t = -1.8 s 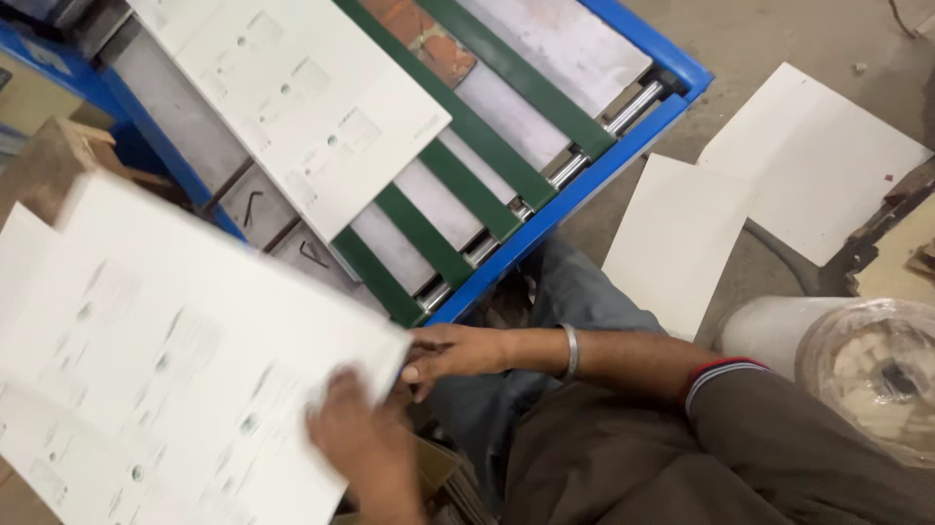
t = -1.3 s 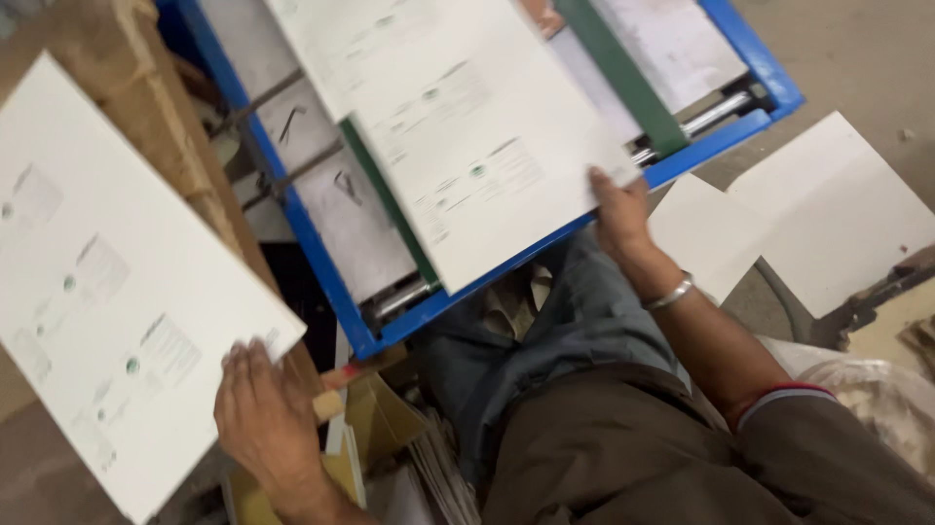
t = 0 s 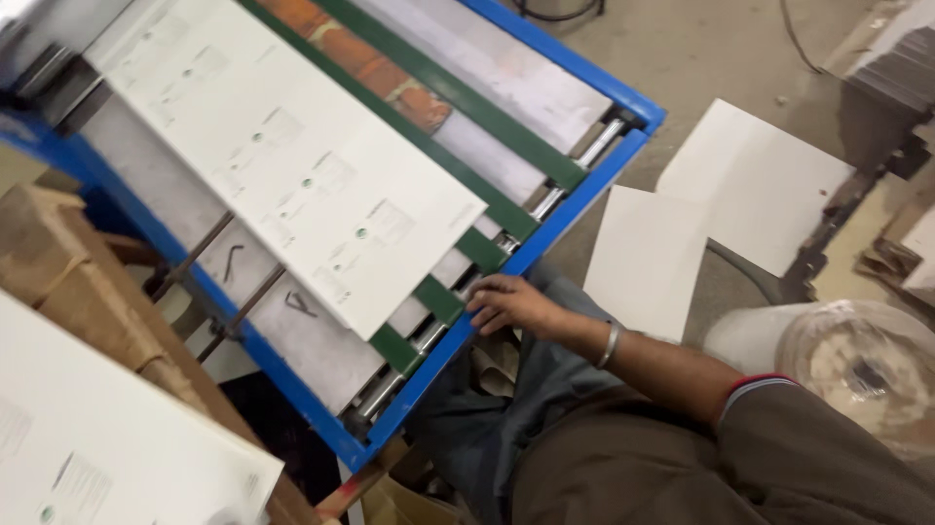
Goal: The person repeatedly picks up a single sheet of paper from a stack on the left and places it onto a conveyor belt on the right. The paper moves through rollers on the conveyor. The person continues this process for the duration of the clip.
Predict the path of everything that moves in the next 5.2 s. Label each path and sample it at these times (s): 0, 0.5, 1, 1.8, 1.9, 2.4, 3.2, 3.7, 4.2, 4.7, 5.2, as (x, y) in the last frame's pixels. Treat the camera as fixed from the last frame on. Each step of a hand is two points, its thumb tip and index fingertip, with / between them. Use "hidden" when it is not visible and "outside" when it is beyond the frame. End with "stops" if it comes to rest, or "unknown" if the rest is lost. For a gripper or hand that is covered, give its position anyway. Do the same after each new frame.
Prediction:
printed white paper sheet: (102, 437) (140, 394) (227, 295) (258, 330) (253, 330) (65, 490) (65, 490) hidden hidden hidden hidden
printed white paper sheet: hidden hidden outside outside outside outside (327, 249) (386, 221) (371, 212) (320, 190) (320, 190)
printed white paper sheet: hidden hidden hidden hidden hidden hidden outside outside outside outside (220, 389)
right hand: (480, 292)/(471, 292) (403, 432)/(383, 428) (475, 231)/(483, 222) (513, 250)/(511, 233) (501, 241)/(500, 222) (457, 302)/(442, 300) (462, 233)/(455, 206) (540, 255)/(532, 234) (505, 242)/(502, 227) (477, 285)/(465, 285) (430, 324)/(417, 320)

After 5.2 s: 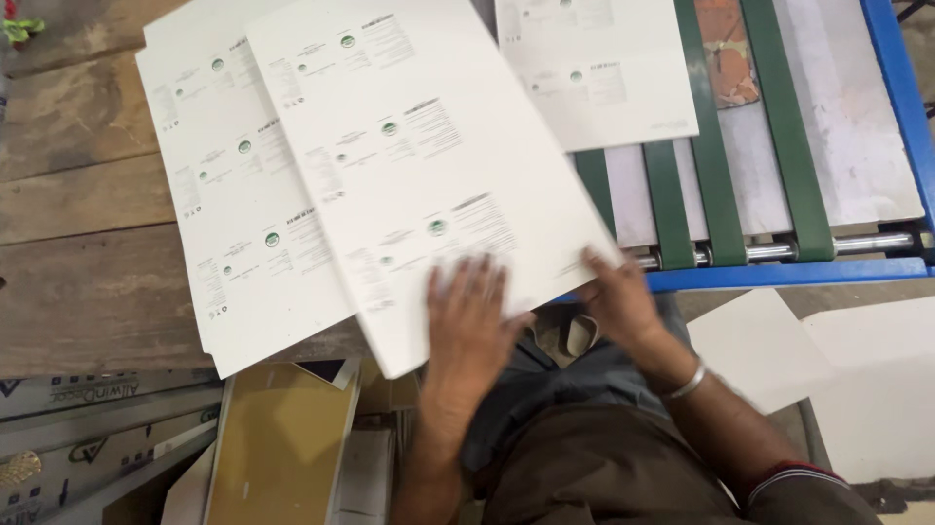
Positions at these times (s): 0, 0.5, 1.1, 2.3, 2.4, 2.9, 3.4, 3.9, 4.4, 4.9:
printed white paper sheet: (424, 168) (646, 110) (618, 156) (574, 81) (574, 81) (574, 81) hidden hidden hidden hidden
printed white paper sheet: (226, 197) (226, 197) (226, 197) (321, 205) (366, 199) (623, 113) (610, 157) (613, 93) (646, 43) (646, 43)
printed white paper sheet: hidden hidden hidden (275, 177) (275, 177) (275, 177) (275, 177) (275, 177) (292, 168) (557, 131)
left hand: (528, 310)/(502, 265) (400, 278)/(390, 253) (389, 279)/(381, 257) (440, 273)/(432, 229) (513, 282)/(504, 237) (407, 258)/(372, 217) (400, 272)/(394, 252) (409, 303)/(395, 265) (403, 305)/(390, 263) (416, 300)/(396, 265)
right hand: (587, 253)/(575, 242) (754, 221)/(769, 205) (726, 277)/(727, 259) (563, 260)/(538, 244) (541, 270)/(513, 244) (733, 204)/(758, 189) (714, 287)/(717, 274) (676, 202)/(664, 202) (585, 271)/(562, 260) (688, 209)/(699, 199)

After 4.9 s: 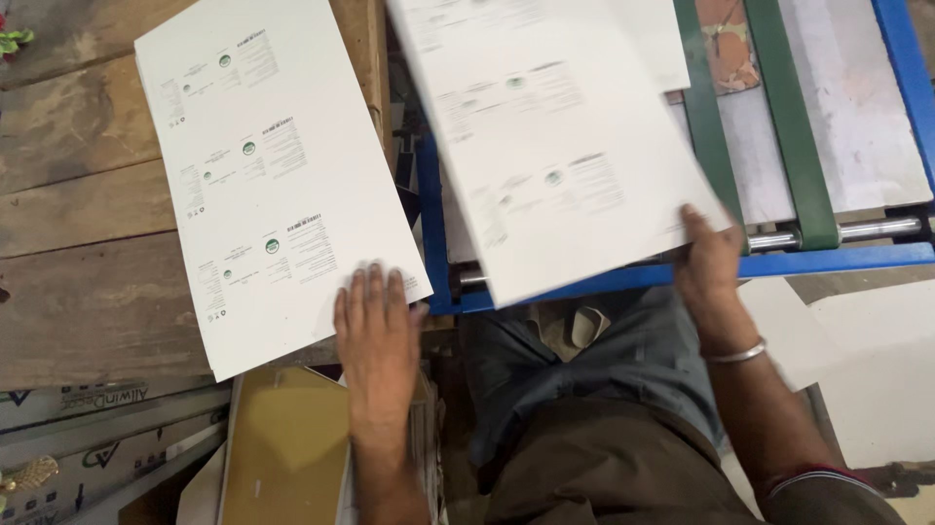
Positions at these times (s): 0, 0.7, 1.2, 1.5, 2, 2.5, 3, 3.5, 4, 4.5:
printed white paper sheet: (555, 131) (623, 180) (612, 113) (601, 84) (601, 84) (601, 84) (601, 84) hidden hidden hidden
printed white paper sheet: (270, 168) (270, 168) (270, 168) (270, 181) (434, 176) (631, 131) (611, 177) (610, 114) (652, 87) (652, 87)
printed white paper sheet: hidden hidden hidden hidden (241, 190) (241, 190) (241, 190) (241, 190) (334, 203) (528, 167)
left hand: (417, 305)/(396, 271) (394, 294)/(381, 278) (392, 295)/(380, 281) (377, 303)/(366, 276) (542, 316)/(520, 272) (391, 283)/(382, 258) (392, 284)/(383, 263) (396, 286)/(383, 266) (451, 307)/(446, 273) (416, 290)/(375, 252)
right hand: (690, 206)/(701, 195) (727, 300)/(726, 286) (677, 242)/(661, 238) (640, 267)/(623, 259) (586, 266)/(581, 240) (720, 244)/(733, 223) (702, 304)/(706, 293) (678, 225)/(661, 222) (573, 315)/(548, 297) (696, 230)/(696, 215)

